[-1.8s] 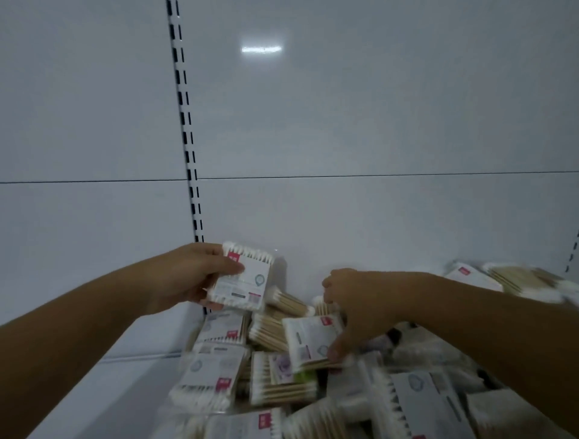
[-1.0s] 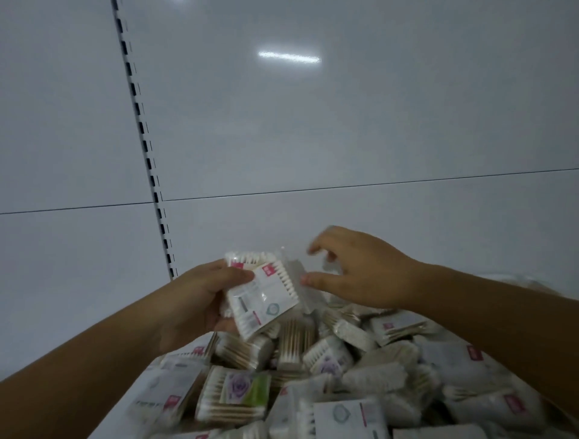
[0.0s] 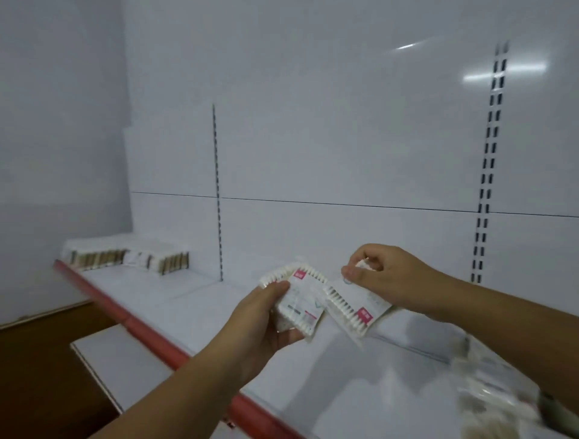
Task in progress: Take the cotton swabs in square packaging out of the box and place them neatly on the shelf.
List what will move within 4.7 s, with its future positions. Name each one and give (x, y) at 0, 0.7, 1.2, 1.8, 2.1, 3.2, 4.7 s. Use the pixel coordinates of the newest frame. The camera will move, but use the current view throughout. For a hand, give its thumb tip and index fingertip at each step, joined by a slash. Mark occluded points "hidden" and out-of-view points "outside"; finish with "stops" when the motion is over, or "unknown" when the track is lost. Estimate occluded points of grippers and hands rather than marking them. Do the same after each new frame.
square cotton swab pack with pink logo: (274, 281) (83, 265) (64, 235) (113, 241) (120, 248) (114, 254) hidden
square cotton swab pack with pink logo: (303, 299) (105, 271) (78, 241) (118, 247) (126, 238) (127, 259) hidden
square cotton swab pack with pink logo: (359, 303) (146, 253) (123, 254) (131, 255) (131, 255) (142, 264) hidden
left hand: (288, 287)/(300, 284) (94, 267)/(106, 269) (69, 237)/(81, 236) (108, 240)/(127, 242) (110, 240)/(128, 245) (135, 267)/(135, 241) (248, 310)/(288, 284)
right hand: (340, 263)/(347, 275) (141, 246)/(146, 251) (117, 256)/(121, 240) (134, 228)/(131, 230) (129, 236)/(130, 230) (142, 268)/(154, 256) outside/(300, 385)

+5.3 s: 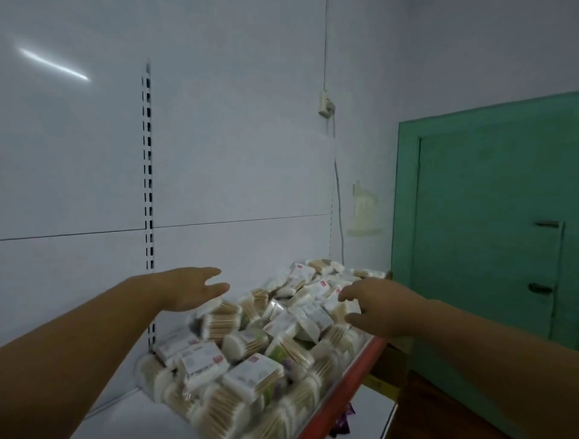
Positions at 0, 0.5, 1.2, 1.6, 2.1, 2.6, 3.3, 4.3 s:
square cotton swab pack with pink logo: hidden hidden (163, 297) (133, 327) (133, 334) (77, 377) hidden hidden
square cotton swab pack with pink logo: (203, 364) (203, 364) (203, 364) (205, 356) (92, 356) (24, 402) hidden hidden
left hand: (228, 283)/(220, 267) (193, 309)/(185, 305) (172, 313)/(172, 296) (141, 345)/(140, 330) (99, 371)/(119, 338) (33, 417)/(52, 389) unknown
right hand: (339, 313)/(332, 292) (226, 306)/(218, 295) (195, 301)/(191, 298) (206, 369)/(203, 337) (155, 330)/(153, 312) (183, 361)/(171, 352) unknown

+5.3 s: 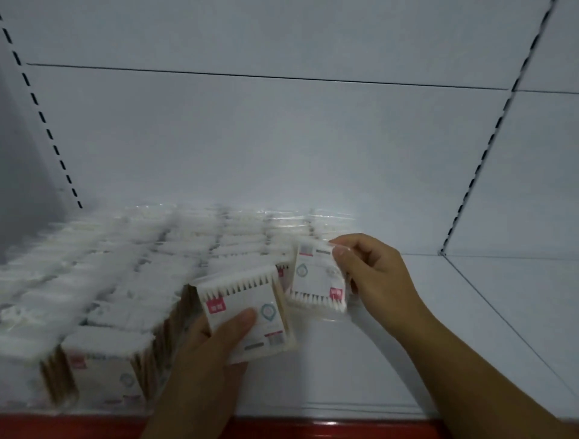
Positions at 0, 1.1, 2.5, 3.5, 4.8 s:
square cotton swab pack with pink logo: (318, 274) (383, 238) (344, 296) hidden hidden
square cotton swab pack with pink logo: (246, 317) (304, 291) (292, 297) hidden hidden
left hand: (274, 339)/(273, 295) (300, 294)/(289, 254) (431, 217)/(402, 177) outside outside
right hand: (335, 247)/(326, 250) (372, 256)/(402, 237) (553, 240)/(545, 197) outside outside

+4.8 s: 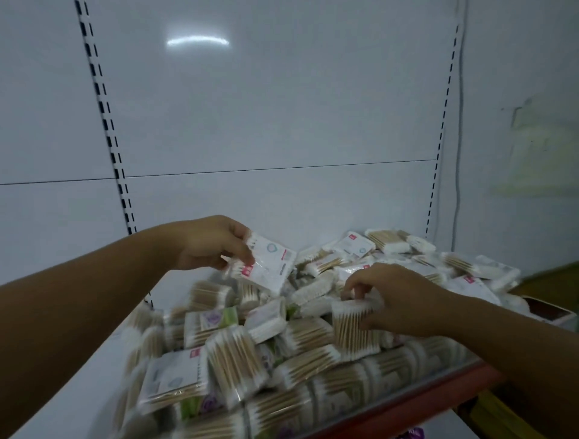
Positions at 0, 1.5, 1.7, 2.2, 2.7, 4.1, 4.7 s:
square cotton swab pack with pink logo: (265, 262) (128, 309) outside hidden hidden hidden hidden
square cotton swab pack with pink logo: (355, 328) (169, 293) outside hidden hidden hidden hidden
square cotton swab pack with pink logo: hidden (229, 269) outside hidden hidden hidden hidden
left hand: (248, 264)/(258, 259) (159, 291)/(164, 277) outside unknown
right hand: (352, 322)/(338, 289) (221, 221)/(215, 245) outside/(31, 311) unknown

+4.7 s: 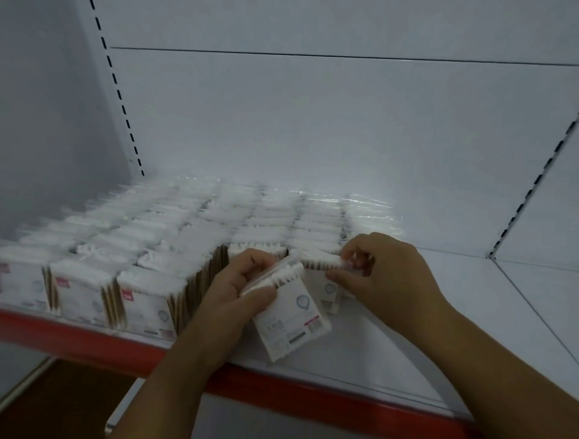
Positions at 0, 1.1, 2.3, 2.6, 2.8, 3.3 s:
square cotton swab pack with pink logo: (288, 312) (360, 287) hidden hidden hidden hidden
left hand: (276, 294)/(282, 275) (316, 290)/(306, 217) unknown
right hand: (323, 270)/(340, 262) (355, 283)/(361, 230) unknown

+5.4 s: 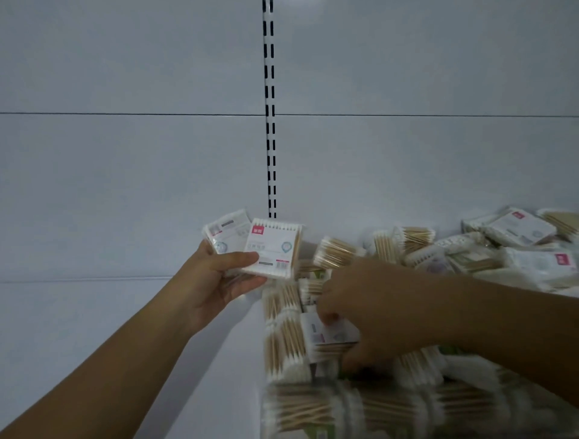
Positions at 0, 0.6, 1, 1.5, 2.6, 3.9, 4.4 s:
square cotton swab pack with pink logo: (229, 235) (171, 251) outside outside outside outside outside
square cotton swab pack with pink logo: (273, 248) (205, 242) hidden hidden outside outside outside
square cotton swab pack with pink logo: (329, 335) (240, 251) outside outside hidden outside outside
left hand: (256, 261)/(250, 231) (218, 267)/(221, 249) outside outside outside outside outside
right hand: (320, 334)/(312, 307) (281, 253)/(255, 248) outside outside outside outside outside

